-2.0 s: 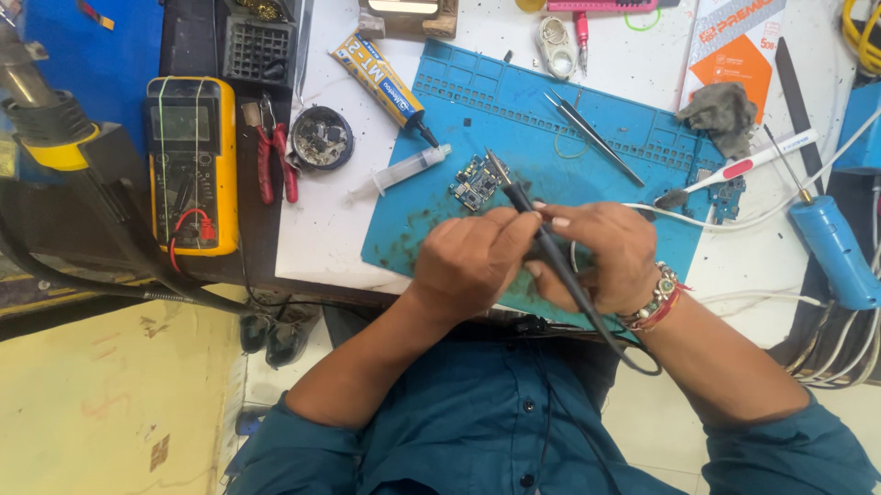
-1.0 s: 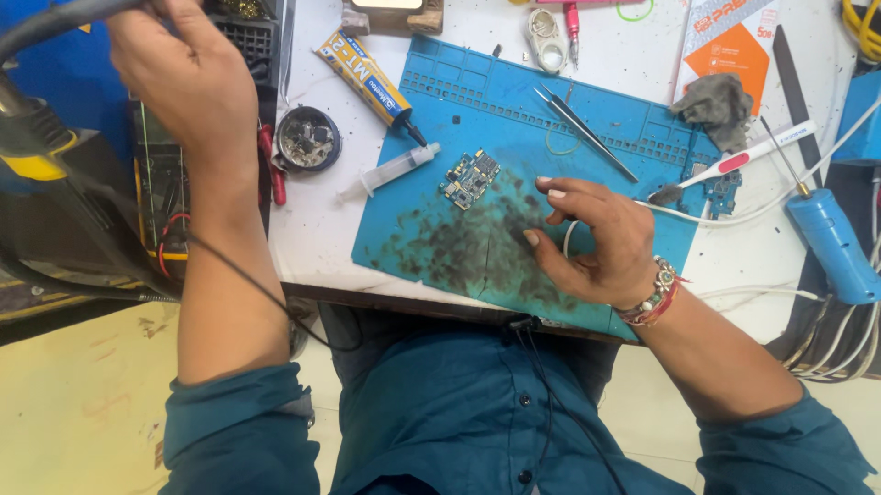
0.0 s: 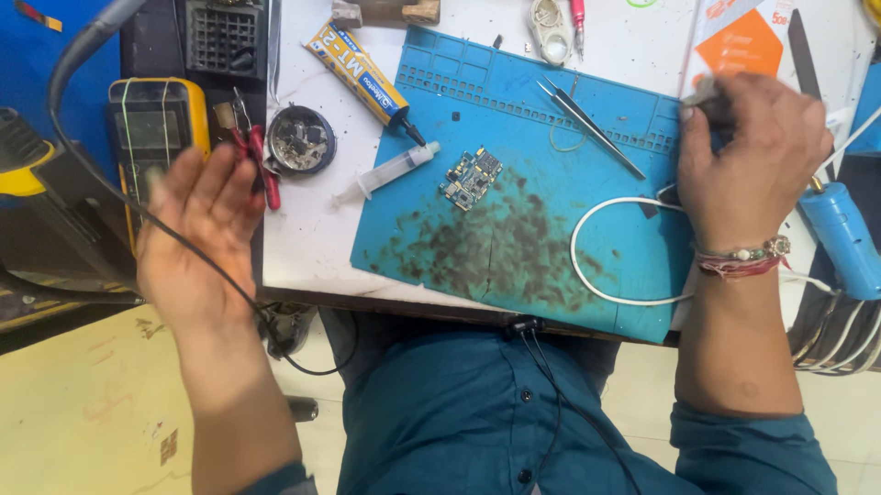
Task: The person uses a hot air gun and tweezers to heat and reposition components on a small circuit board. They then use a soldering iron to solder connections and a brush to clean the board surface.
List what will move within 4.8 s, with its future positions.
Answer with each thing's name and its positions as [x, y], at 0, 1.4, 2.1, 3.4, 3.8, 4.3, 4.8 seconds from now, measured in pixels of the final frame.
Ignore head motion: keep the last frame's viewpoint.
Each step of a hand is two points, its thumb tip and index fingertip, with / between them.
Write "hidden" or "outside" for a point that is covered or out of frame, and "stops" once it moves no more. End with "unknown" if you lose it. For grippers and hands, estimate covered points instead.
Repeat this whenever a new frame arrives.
grey cleaning rag: [709, 102] [504, 166] stops
left hand: [155, 191]/[192, 153] [480, 210]/[484, 181] [479, 210]/[483, 183] [486, 215]/[486, 190] stops
right hand: [699, 125]/[719, 96] [525, 194]/[514, 177] [504, 190]/[500, 178] [512, 187]/[511, 179] [516, 191]/[504, 182] stops

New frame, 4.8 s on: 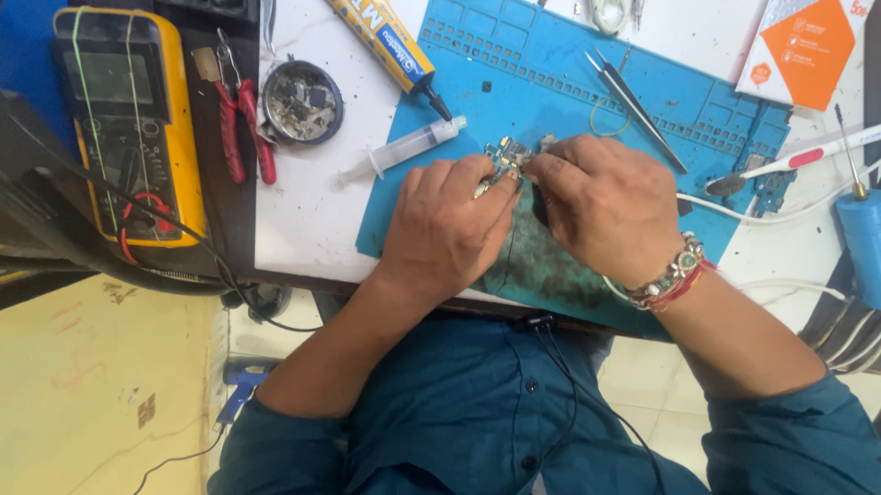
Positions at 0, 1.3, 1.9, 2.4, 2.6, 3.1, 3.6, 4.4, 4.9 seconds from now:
grey cleaning rag: [544, 148] [730, 38] stops
small circuit board: [502, 162] [512, 171] [506, 182] stops
metal tweezers: [637, 111] [707, 53] [658, 158] [637, 186] [616, 196] stops
left hand: [512, 206]/[516, 177] [514, 202]/[509, 142] [520, 220]/[512, 127] [518, 229]/[516, 133] [520, 228]/[513, 132] [518, 228]/[514, 136] stops
right hand: [548, 177]/[534, 162] [688, 91]/[697, 76] [608, 146]/[596, 136] [577, 187]/[574, 168] [565, 192]/[573, 179] stops

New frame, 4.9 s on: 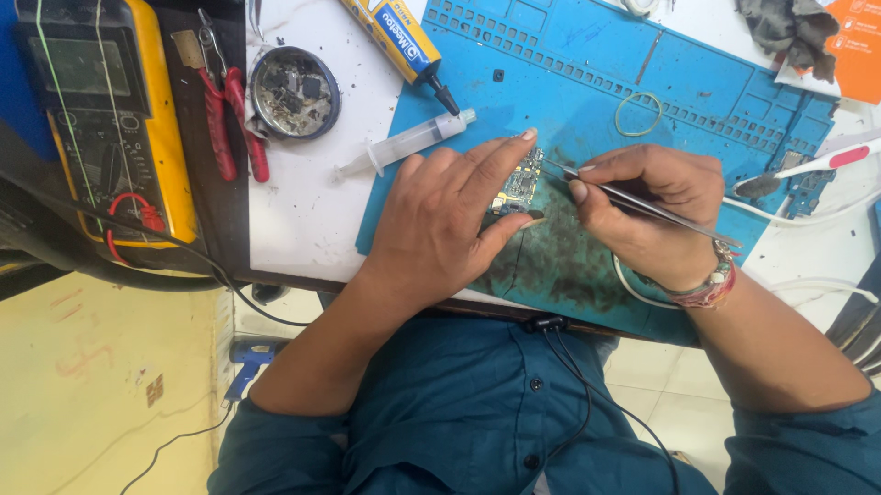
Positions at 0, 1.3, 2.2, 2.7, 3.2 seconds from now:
metal tweezers: [640, 203] [777, 41] [759, 69] stops
pink-handled precision tool: hidden hidden hidden [675, 37] [842, 115]
right hand: [577, 187]/[588, 175] [785, 78]/[816, 10] outside [709, 56]/[720, 52] [763, 112]/[778, 65]

